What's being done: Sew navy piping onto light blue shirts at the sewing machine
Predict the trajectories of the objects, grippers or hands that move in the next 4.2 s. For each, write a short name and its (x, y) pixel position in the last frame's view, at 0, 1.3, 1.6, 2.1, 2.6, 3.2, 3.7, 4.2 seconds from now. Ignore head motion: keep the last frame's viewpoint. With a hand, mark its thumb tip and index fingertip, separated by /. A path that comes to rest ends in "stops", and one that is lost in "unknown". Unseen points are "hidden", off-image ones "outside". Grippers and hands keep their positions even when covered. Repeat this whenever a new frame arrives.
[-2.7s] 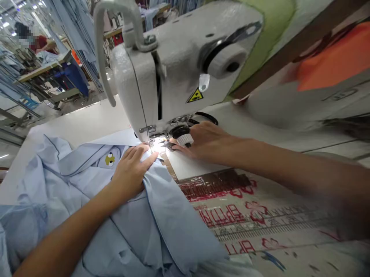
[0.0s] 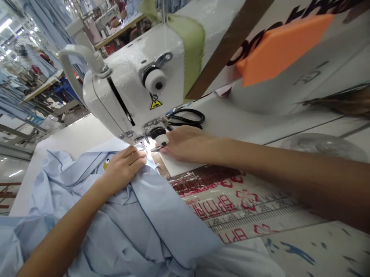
light blue shirt with navy piping: (119, 215) (113, 215) (114, 215) (113, 211) (113, 211) (116, 203) (127, 208) (126, 213)
small metal thread snips: (157, 148) (174, 173) (175, 173) (179, 183) (174, 174) (173, 176) (177, 172) (174, 173)
left hand: (143, 162)/(147, 164) (148, 185)/(152, 192) (148, 181)/(152, 181) (153, 181)/(160, 180) (148, 175)/(154, 175) (142, 183)/(154, 180) (142, 167)/(146, 164) (132, 167)/(140, 160)
right hand: (161, 148)/(162, 152) (171, 161)/(156, 167) (172, 164)/(161, 172) (166, 168)/(161, 174) (162, 164)/(161, 167) (162, 162)/(162, 166) (168, 162)/(163, 163) (172, 161)/(165, 167)

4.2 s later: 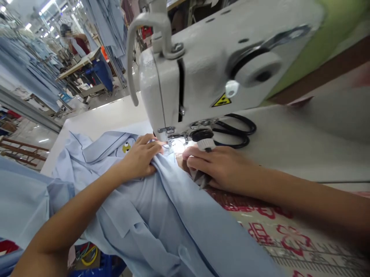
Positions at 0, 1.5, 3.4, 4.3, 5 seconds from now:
light blue shirt with navy piping: (139, 202) (145, 200) (118, 211) (117, 211) (119, 200)
small metal thread snips: (200, 178) (191, 152) outside hidden (200, 198)
left hand: (152, 160)/(162, 155) (172, 162)/(165, 163) (143, 206)/(145, 205) outside/(200, 265) (173, 249)/(175, 246)
right hand: (201, 166)/(190, 169) (188, 155)/(191, 144) outside (148, 197)/(126, 197) (190, 182)/(171, 180)

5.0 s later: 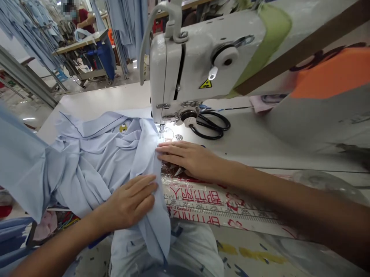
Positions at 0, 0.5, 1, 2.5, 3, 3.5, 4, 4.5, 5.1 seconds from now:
light blue shirt with navy piping: (113, 165) (116, 161) (116, 161) (119, 156) (114, 148) (114, 143) stops
small metal thread snips: (178, 171) (179, 173) (182, 174) (179, 160) (179, 222) (175, 217) (177, 167) (178, 171) (168, 168)
left hand: (151, 200)/(153, 200) (156, 207)/(156, 207) (157, 209)/(157, 210) (148, 161)/(155, 162) (153, 159)/(155, 167) (154, 172)/(157, 174) (157, 172)/(159, 174) (147, 180)/(156, 180) (147, 168)/(154, 163)
right hand: (173, 158)/(158, 157) (171, 161)/(159, 156) (172, 162)/(160, 157) (182, 145)/(167, 144) (168, 219)/(172, 205) (162, 211)/(165, 200) (181, 160)/(171, 155) (173, 159)/(162, 156) (164, 157)/(157, 159)

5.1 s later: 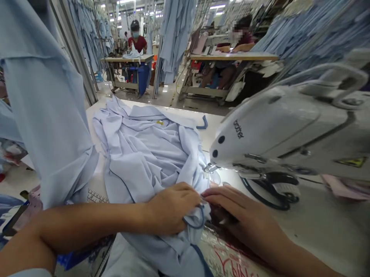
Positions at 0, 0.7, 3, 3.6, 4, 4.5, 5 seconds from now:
light blue shirt with navy piping: (153, 162) (152, 163) (156, 163) (160, 160) (166, 163) (170, 163) (170, 162)
small metal thread snips: (220, 222) (226, 231) hidden (231, 233) (235, 229) (236, 230) (236, 235)
left hand: (189, 208)/(200, 206) (200, 223)/(195, 221) (192, 123)/(196, 122) (212, 244)/(196, 205) (210, 237)/(198, 241) (224, 245)/(217, 246) (216, 236)/(211, 238)
right hand: (215, 203)/(204, 202) (228, 214)/(203, 202) (224, 219)/(206, 208) (228, 217)/(207, 202) (239, 216)/(210, 200) (241, 216)/(210, 198) (232, 216)/(211, 204)

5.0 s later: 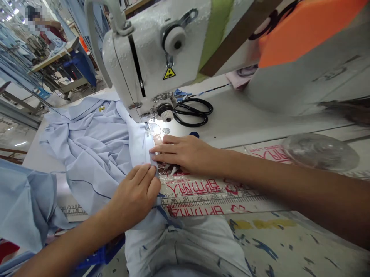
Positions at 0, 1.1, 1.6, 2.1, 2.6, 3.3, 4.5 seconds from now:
light blue shirt with navy piping: (101, 150) (95, 139) (93, 149) (95, 147) (96, 144) (99, 139) (106, 140)
small metal thread snips: (172, 169) (188, 164) (170, 171) (166, 205) (172, 215) (174, 211) (173, 212)
left hand: (153, 182)/(156, 184) (140, 164)/(141, 153) (120, 175)/(123, 176) (128, 170)/(120, 171) (148, 169)/(141, 157) (148, 162)/(143, 163) (151, 168)/(145, 170)
right hand: (165, 159)/(153, 158) (183, 156)/(177, 156) (162, 165)/(156, 169) (166, 187)/(152, 180) (165, 199)/(155, 191) (173, 191)/(159, 184) (170, 197)/(161, 189)

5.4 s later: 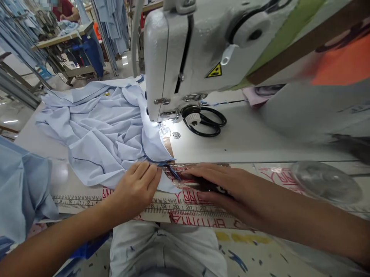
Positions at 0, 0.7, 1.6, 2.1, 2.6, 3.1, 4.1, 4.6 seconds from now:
small metal thread snips: (199, 184) (176, 179) hidden hidden hidden hidden (159, 162) (173, 170)
left hand: (157, 180)/(163, 170) (153, 181)/(161, 171) (154, 190)/(162, 180) (153, 190)/(162, 179) (155, 195)/(164, 184) (151, 190)/(159, 182) (152, 187)/(163, 179) (151, 189)/(160, 182)
right hand: (198, 186)/(184, 177) (178, 167)/(168, 164) (186, 170)/(166, 166) (181, 173)/(164, 169) (180, 173)/(165, 169) (184, 176)/(166, 172) (160, 160)/(158, 160) (177, 156)/(172, 156)

